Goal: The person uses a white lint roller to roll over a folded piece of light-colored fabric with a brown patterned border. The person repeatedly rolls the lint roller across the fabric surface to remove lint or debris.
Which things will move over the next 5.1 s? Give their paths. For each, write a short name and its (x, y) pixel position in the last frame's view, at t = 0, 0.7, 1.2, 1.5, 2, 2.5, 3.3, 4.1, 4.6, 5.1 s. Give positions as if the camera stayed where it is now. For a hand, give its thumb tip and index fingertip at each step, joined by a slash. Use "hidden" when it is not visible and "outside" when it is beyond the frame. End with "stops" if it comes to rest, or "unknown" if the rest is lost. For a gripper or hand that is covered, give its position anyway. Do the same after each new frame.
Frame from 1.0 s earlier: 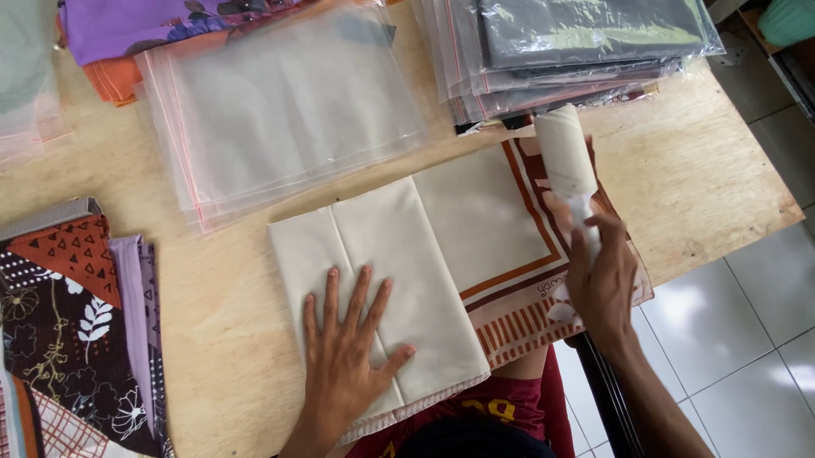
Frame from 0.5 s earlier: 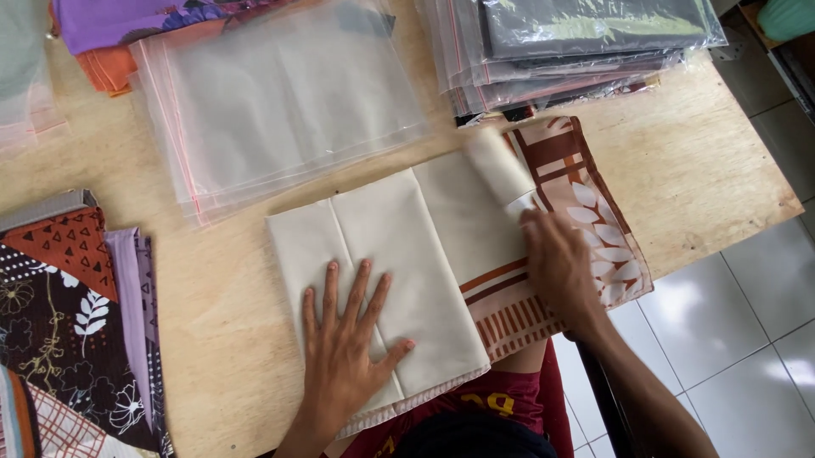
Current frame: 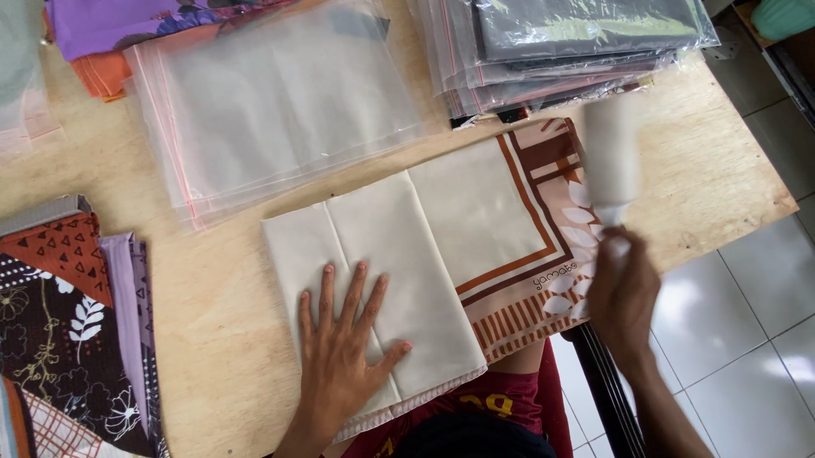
white lint roller: (611, 176) (631, 191) (495, 290) (616, 239) (508, 316) (680, 274) (657, 291) (669, 284) (483, 306) (641, 257)
right hand: (610, 246)/(606, 235) (632, 242)/(626, 231) (516, 347)/(502, 331) (616, 297)/(603, 284) (527, 373)/(509, 361) (666, 336)/(651, 325) (643, 356)/(628, 345) (659, 345)/(645, 333) (512, 364)/(486, 360) (643, 319)/(624, 305)

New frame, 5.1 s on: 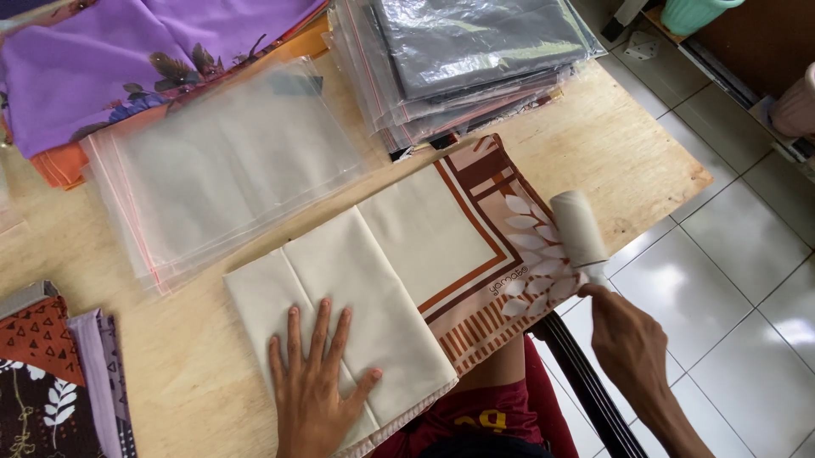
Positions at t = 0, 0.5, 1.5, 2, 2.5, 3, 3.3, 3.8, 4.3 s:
white lint roller: (585, 246) (425, 270) (424, 226) (516, 168) (359, 247) (350, 242) (335, 263) (312, 298) (270, 266)
left hand: (380, 370)/(346, 307) (382, 366)/(348, 305) (382, 366)/(348, 306) (389, 379)/(359, 317) (435, 435)/(445, 368) (441, 445)/(446, 371) (444, 446)/(447, 371) (441, 445)/(445, 373) outside/(445, 379)
right hand: (599, 302)/(581, 293) (455, 316)/(456, 299) (456, 261)/(453, 251) (535, 220)/(542, 202) (400, 238)/(383, 225) (394, 242)/(376, 224) (377, 250)/(359, 238) (356, 283)/(335, 271) (316, 252)/(303, 238)

